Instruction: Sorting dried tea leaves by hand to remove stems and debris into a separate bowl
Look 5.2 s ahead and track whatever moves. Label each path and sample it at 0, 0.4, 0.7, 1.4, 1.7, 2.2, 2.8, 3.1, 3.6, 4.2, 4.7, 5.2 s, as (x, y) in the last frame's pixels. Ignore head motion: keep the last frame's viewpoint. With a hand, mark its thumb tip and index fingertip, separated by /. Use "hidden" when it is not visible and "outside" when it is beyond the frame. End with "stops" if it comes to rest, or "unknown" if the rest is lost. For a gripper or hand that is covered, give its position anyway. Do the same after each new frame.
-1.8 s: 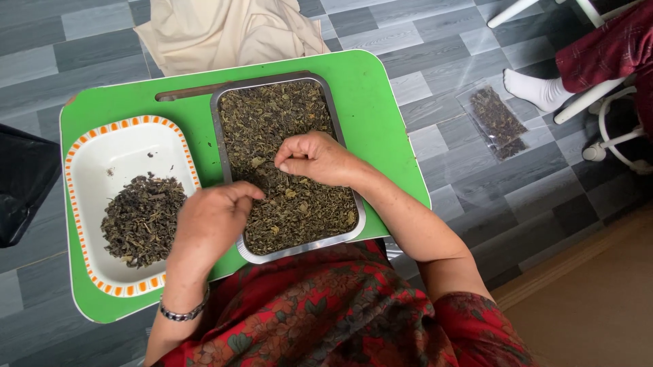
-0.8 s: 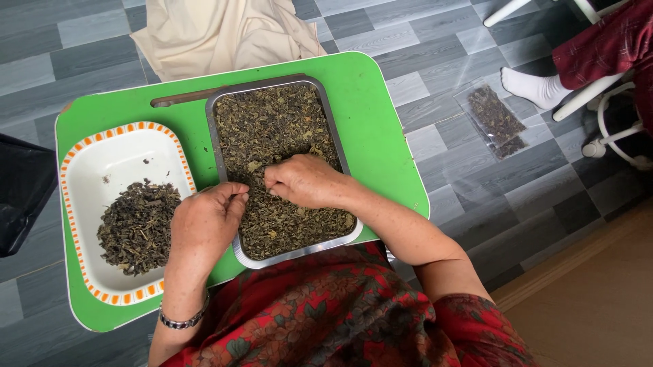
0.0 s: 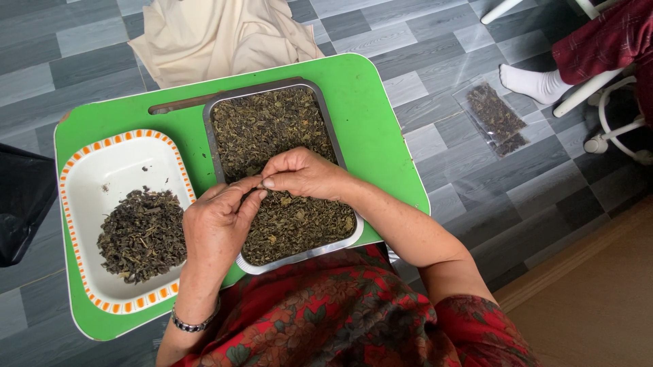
left hand: (262, 190)/(263, 178) (265, 193)/(262, 185) (261, 190)/(260, 188) (251, 196)/(253, 189) (268, 209)/(274, 203) (254, 204)/(260, 201) (280, 200)/(283, 198) (291, 204)/(285, 203) (272, 191)/(290, 192) (269, 188)/(278, 203) (266, 183)/(277, 202) (254, 184)/(270, 188)
right hand: (266, 182)/(260, 186) (267, 180)/(259, 185) (264, 188)/(256, 188) (278, 168)/(270, 178) (288, 151)/(281, 166) (291, 129)/(284, 163) (285, 148)/(273, 156) (286, 153)/(272, 158) (293, 150)/(281, 153) (278, 190)/(270, 186) (276, 187)/(276, 192) (287, 194)/(284, 197)

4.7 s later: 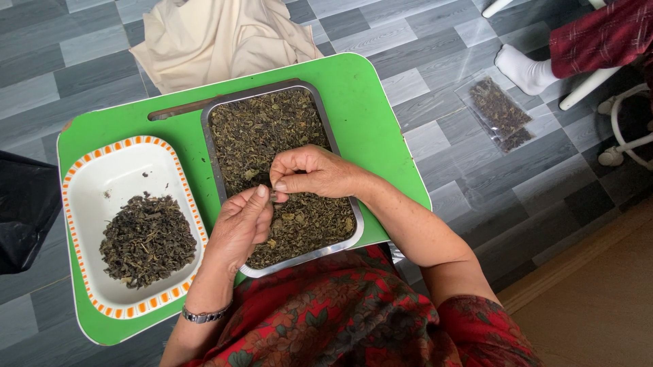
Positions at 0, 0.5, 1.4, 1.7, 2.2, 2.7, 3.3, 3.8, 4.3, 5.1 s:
white bowl with orange-striped rim: (134, 226) (134, 226) (134, 226) (134, 226) (134, 226) (134, 226) (134, 226) (134, 227) (135, 217) (120, 205)
left hand: (264, 185)/(276, 204) (252, 186)/(269, 189) (272, 201)/(272, 198) (274, 206)/(273, 206) (277, 203)/(278, 204) (63, 213)/(108, 190) (48, 249)/(67, 215) (94, 272)/(66, 262) (98, 255)/(77, 242) (84, 204)/(69, 186)
right hand: (273, 188)/(274, 194) (286, 195)/(282, 198) (292, 184)/(296, 190) (294, 179)/(296, 186) (300, 168)/(295, 173) (253, 145)/(251, 159) (105, 141)/(82, 164) (279, 98)/(268, 103) (307, 129)/(298, 132) (293, 140)/(292, 135)

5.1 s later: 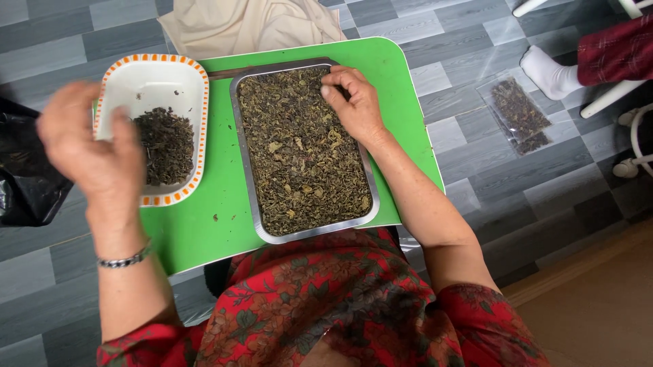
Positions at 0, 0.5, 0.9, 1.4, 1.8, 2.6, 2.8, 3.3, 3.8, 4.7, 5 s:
left hand: (117, 106)/(102, 89) (275, 151)/(280, 144) (273, 160)/(276, 154) (283, 161)/(280, 150) (284, 164)/(283, 154) (278, 163)/(274, 166) (281, 167)/(278, 165) (284, 159)/(279, 159) (281, 153)/(282, 151) (261, 145)/(271, 136) (260, 146)/(273, 135)
right hand: (324, 89)/(323, 84) (310, 136)/(310, 134) (299, 164)/(303, 153) (295, 158)/(292, 146) (295, 161)/(297, 153) (296, 151)/(297, 147) (297, 143)/(296, 141) (307, 136)/(303, 129) (310, 125)/(299, 122) (299, 149)/(297, 153) (303, 160)/(297, 155)

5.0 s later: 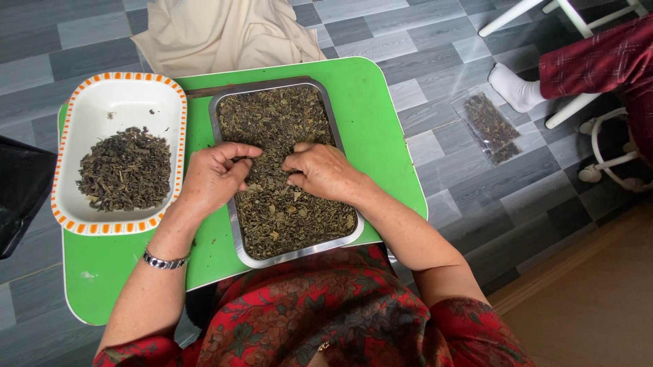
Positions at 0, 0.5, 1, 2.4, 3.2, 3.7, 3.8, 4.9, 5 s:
left hand: (245, 165)/(258, 154) (262, 166)/(268, 162) (281, 187)/(283, 180) (269, 178)/(269, 177) (270, 176)/(267, 176) (271, 166)/(271, 166) (269, 162)/(268, 160) (262, 138)/(278, 137) (261, 137)/(280, 135)
right hand: (289, 177)/(283, 173) (288, 160)/(288, 163) (303, 143)/(293, 140) (291, 177)/(292, 181) (283, 169)/(286, 173) (295, 141)/(297, 145) (297, 140)/(296, 143) (96, 82)/(76, 100) (105, 136)/(107, 108)

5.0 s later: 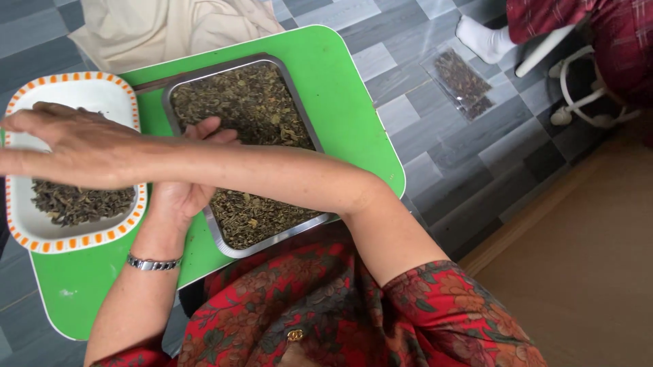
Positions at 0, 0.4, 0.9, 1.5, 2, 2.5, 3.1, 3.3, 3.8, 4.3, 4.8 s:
left hand: (194, 130)/(216, 125) (160, 132)/(177, 123) (114, 140)/(147, 126) (113, 138)/(147, 125) (116, 134)/(149, 124) (123, 134)/(156, 125) (128, 135)/(164, 126) (160, 142)/(199, 136) (179, 147)/(223, 148) (174, 151)/(231, 151) (176, 149)/(238, 152)
right hand: outside/(1, 127) (212, 167)/(219, 158) (241, 150)/(235, 152) (212, 200)/(195, 180) (212, 212)/(201, 190) (211, 218)/(199, 196) (226, 198)/(213, 197) (213, 187)/(198, 184) (222, 154)/(216, 157) (230, 165)/(225, 164) (234, 177)/(237, 173)

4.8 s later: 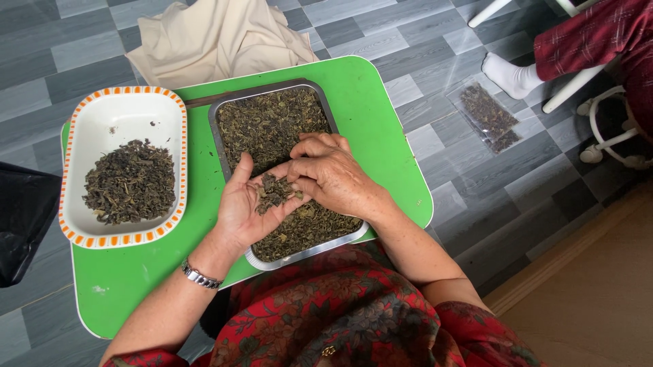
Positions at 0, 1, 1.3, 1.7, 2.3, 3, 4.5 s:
left hand: (242, 154)/(296, 163) (243, 154)/(296, 166) (245, 153)/(293, 173) (243, 154)/(284, 178) (251, 154)/(286, 177) (249, 156)/(289, 174) (225, 150)/(294, 149)
right hand: (291, 185)/(294, 182) (284, 178)/(273, 177) (281, 178)/(275, 178) (283, 181)/(283, 185) (282, 181)/(281, 180) (289, 174)/(284, 180) (281, 199)/(277, 196)

